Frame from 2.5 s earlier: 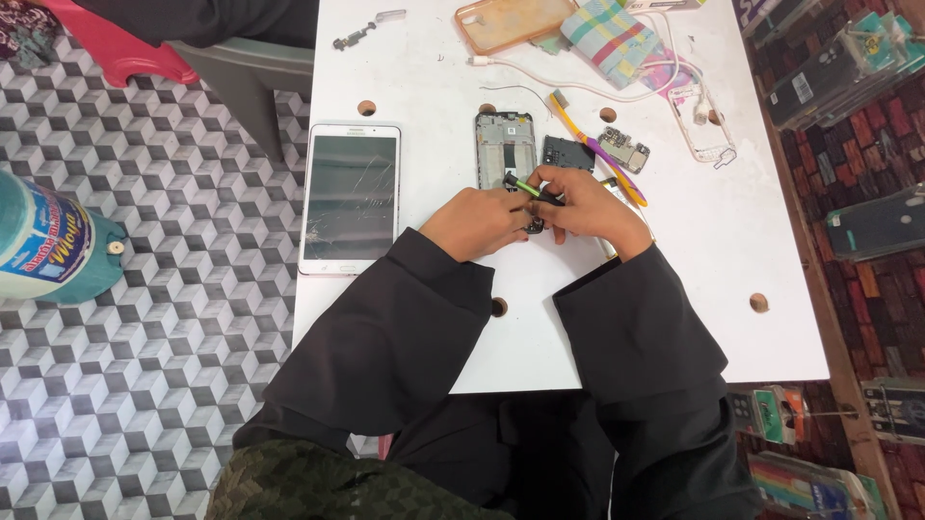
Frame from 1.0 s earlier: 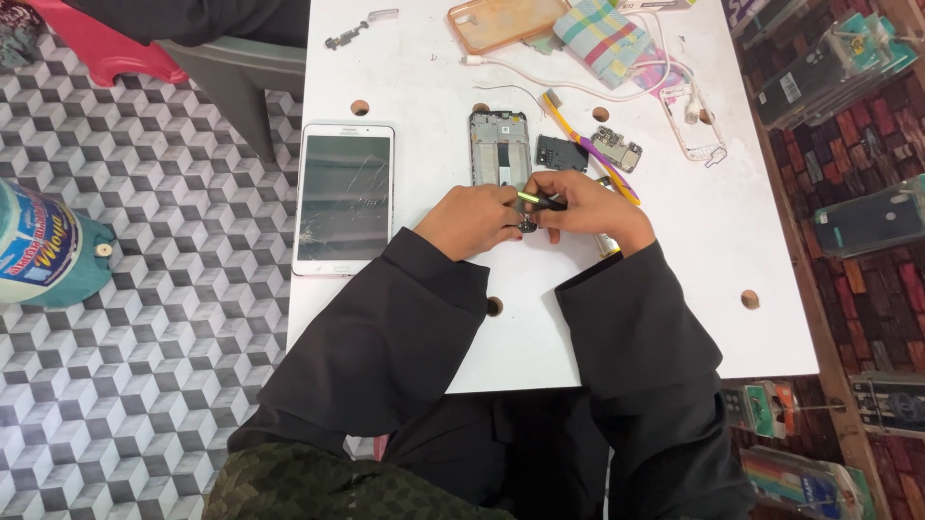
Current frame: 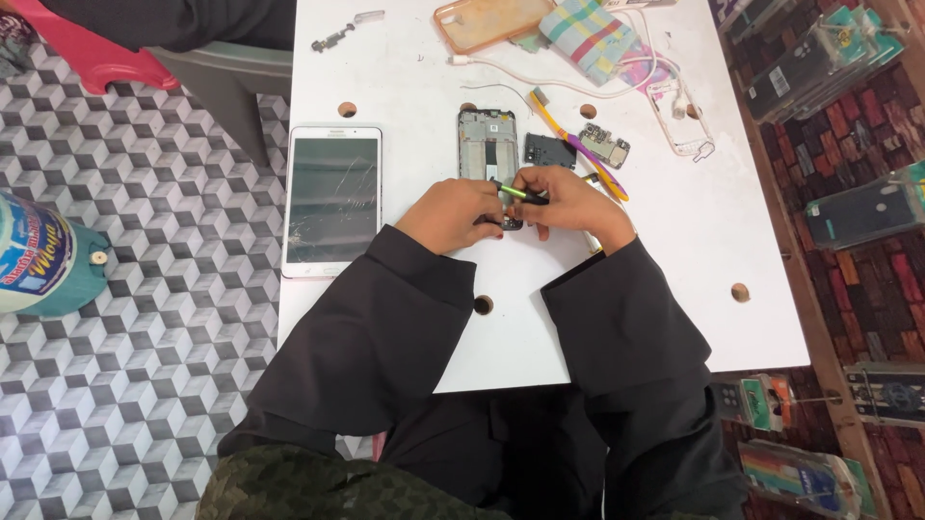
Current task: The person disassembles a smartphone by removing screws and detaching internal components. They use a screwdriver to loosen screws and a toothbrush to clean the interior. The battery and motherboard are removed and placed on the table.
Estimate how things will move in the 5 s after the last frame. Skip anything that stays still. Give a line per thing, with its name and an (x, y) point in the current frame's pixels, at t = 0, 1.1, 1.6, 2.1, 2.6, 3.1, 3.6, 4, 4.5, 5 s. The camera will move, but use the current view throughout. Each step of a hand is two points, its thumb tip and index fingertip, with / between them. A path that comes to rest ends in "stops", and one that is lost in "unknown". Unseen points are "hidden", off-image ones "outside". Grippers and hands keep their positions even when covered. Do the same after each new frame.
black and green screwdriver: (526, 195) (519, 204) (513, 202) (504, 207) (502, 205) (496, 209) (501, 214) stops
left hand: (499, 237)/(494, 225) (472, 226)/(474, 212) (467, 222)/(467, 210) (455, 216)/(461, 204) stops
right hand: (515, 213)/(515, 208) (503, 218)/(498, 213) (500, 211)/(496, 201) (493, 221)/(480, 205) (485, 216)/(479, 204) (486, 220)/(483, 206) (501, 231)/(488, 215) stops

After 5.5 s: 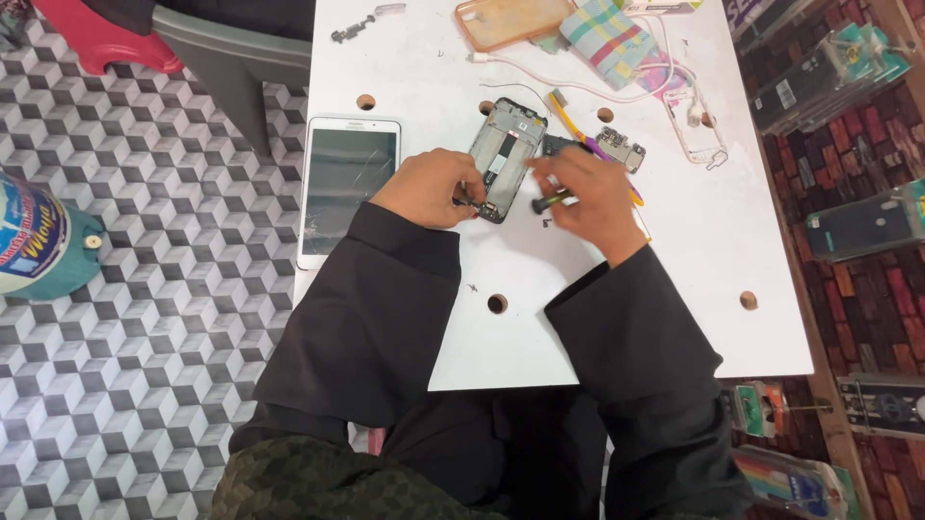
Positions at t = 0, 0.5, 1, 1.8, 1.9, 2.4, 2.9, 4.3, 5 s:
opened smartphone chassis: (502, 159) (502, 158) (504, 157) (508, 159) (508, 159) (510, 168) (512, 167) (510, 191) (503, 191)
black and green screwdriver: (561, 196) (594, 178) (621, 147) (633, 195) (633, 193) (665, 160) (662, 159) (622, 147) (580, 157)
white battery with yellow edges: (619, 216) (619, 216) (619, 216) (617, 215) (615, 213) (659, 227) (659, 230) (553, 166) (519, 186)
left hand: (473, 216)/(477, 203) (479, 216)/(483, 212) (479, 214)/(487, 218) (485, 180)/(489, 161) (484, 178)/(486, 160) (508, 207)/(493, 204) (505, 212)/(503, 197) (487, 251)/(496, 239) (476, 258)/(496, 180)
right hand: (542, 174)/(529, 166) (585, 144)/(579, 137) (616, 125)/(614, 112) (612, 259)/(598, 174) (616, 261)/(601, 170) (620, 194)/(627, 166) (629, 192)/(627, 168) (588, 143)/(614, 115) (549, 168)/(554, 129)

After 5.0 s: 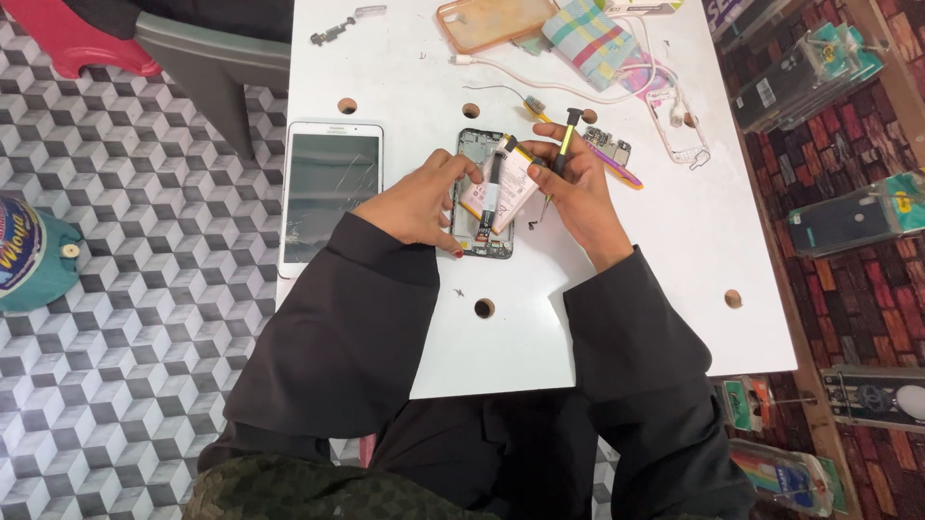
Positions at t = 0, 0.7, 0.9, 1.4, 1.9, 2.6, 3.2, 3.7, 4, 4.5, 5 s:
opened smartphone chassis: (484, 194) (488, 197) (490, 198) (493, 199) (493, 198) (490, 199) (491, 197) (491, 197) (493, 210) (489, 224) (491, 225)
black and green screwdriver: (561, 157) (519, 181) (529, 178) (587, 140) (578, 175) (610, 150) (613, 147) (637, 148) (638, 148) (650, 145) (655, 132)
white battery with yellow edges: (500, 188) (488, 204) (490, 205) (490, 206) (490, 206) (490, 206) (490, 206) (490, 206) (493, 219) (489, 234) (490, 234)
phone motherboard: (607, 146) (607, 146) (607, 146) (607, 146) (607, 146) hidden hidden (609, 144) (606, 146) (615, 142) (636, 120)
black plastic motherboard cover: (558, 157) (558, 157) (558, 157) (558, 157) (564, 162) (580, 141) (585, 182) stops
left hand: (459, 261)/(478, 182) (455, 260)/(480, 150) (456, 261)/(479, 152) (460, 269)/(480, 134) (472, 167)/(479, 159) (467, 192)/(477, 181) (465, 190)/(471, 185) (472, 197)/(473, 183) (477, 208)/(472, 204) (483, 209)/(465, 211) (487, 203)/(487, 195)
right hand: (530, 170)/(535, 130) (506, 188)/(500, 172) (516, 179)/(499, 162) (592, 144)/(580, 128) (565, 177)/(562, 144) (585, 140)/(588, 142) (589, 141)/(593, 133) (612, 152)/(630, 133) (612, 155)/(630, 127) (612, 153)/(636, 137) (638, 127)/(654, 122)

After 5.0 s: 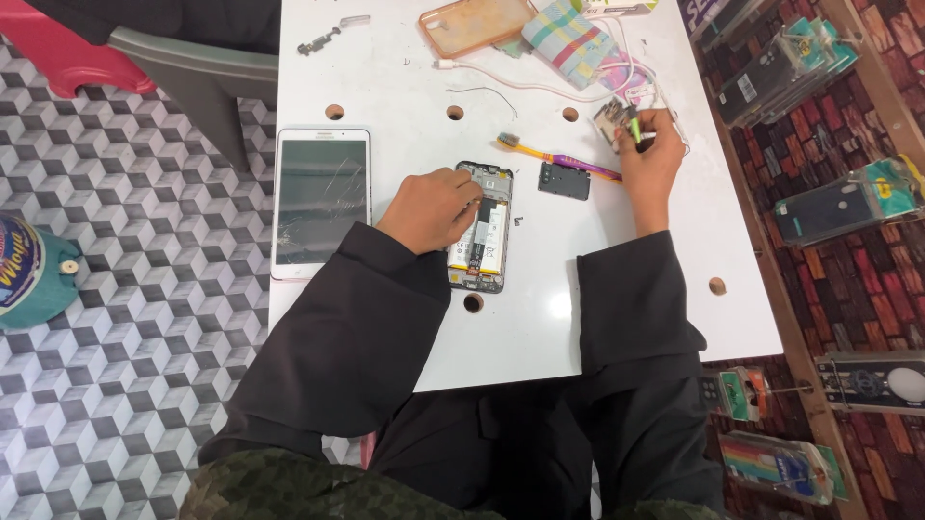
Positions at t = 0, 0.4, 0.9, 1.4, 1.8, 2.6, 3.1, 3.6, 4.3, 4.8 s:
black and green screwdriver: (636, 133) (547, 153) (525, 167) (518, 175) (563, 167) (567, 177) (564, 160) (521, 171) (519, 171) (538, 156)
phone motherboard: (616, 121) (499, 155) (482, 179) (480, 182) (484, 182) (486, 183) (489, 183) hidden hidden hidden
black plastic motherboard cover: (564, 181) (564, 181) (564, 181) (564, 181) (556, 177) (559, 181) (541, 171) (485, 180) (482, 181) (491, 179)
left hand: (475, 205)/(475, 198) (443, 164)/(446, 158) (449, 172)/(456, 164) (448, 179)/(455, 172) (469, 183)/(470, 174) (474, 197)/(471, 188) (460, 201)/(476, 188) (475, 185)/(481, 160) (461, 179)/(468, 158) (488, 193)/(505, 183)
right hand: (619, 128)/(634, 123) (523, 157)/(517, 145) (505, 169)/(495, 161) (502, 179)/(493, 168) (560, 166)/(547, 153) (547, 201)/(559, 174) (536, 178)/(544, 162) (494, 175)/(498, 163) (500, 178)/(499, 161) (526, 153)/(524, 140)

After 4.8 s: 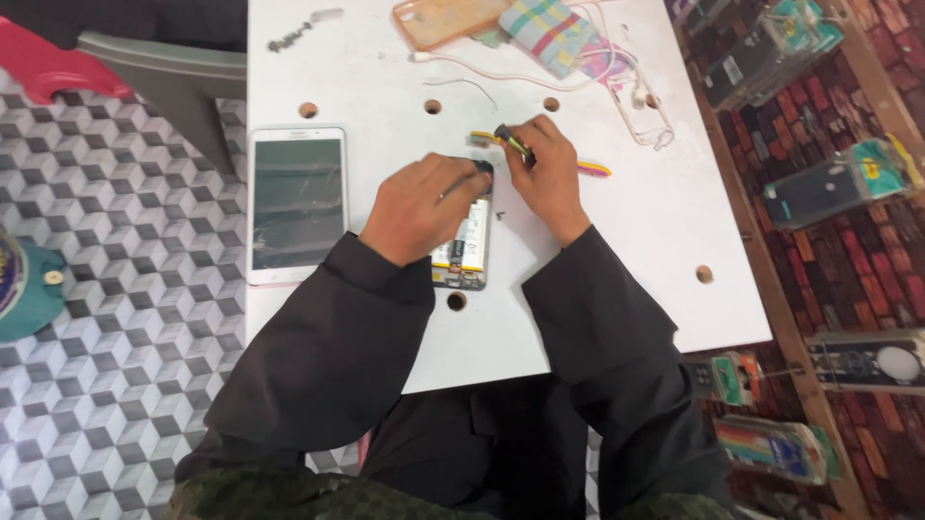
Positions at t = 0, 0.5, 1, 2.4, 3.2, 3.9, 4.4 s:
black and green screwdriver: (520, 147) (529, 149) (518, 160) (515, 165) (511, 163) (485, 171) (488, 171)
left hand: (467, 188)/(483, 178) (505, 483)/(524, 466) (591, 456)/(601, 427) (437, 184)/(445, 170) (445, 184)/(451, 166) (461, 181)/(465, 172) (465, 180)/(464, 182)
right hand: (508, 145)/(505, 132) (525, 148)/(513, 131) (505, 159)/(499, 149) (498, 169)/(501, 158) (505, 167)/(506, 159) (475, 173)/(478, 178) (469, 175)/(472, 169)

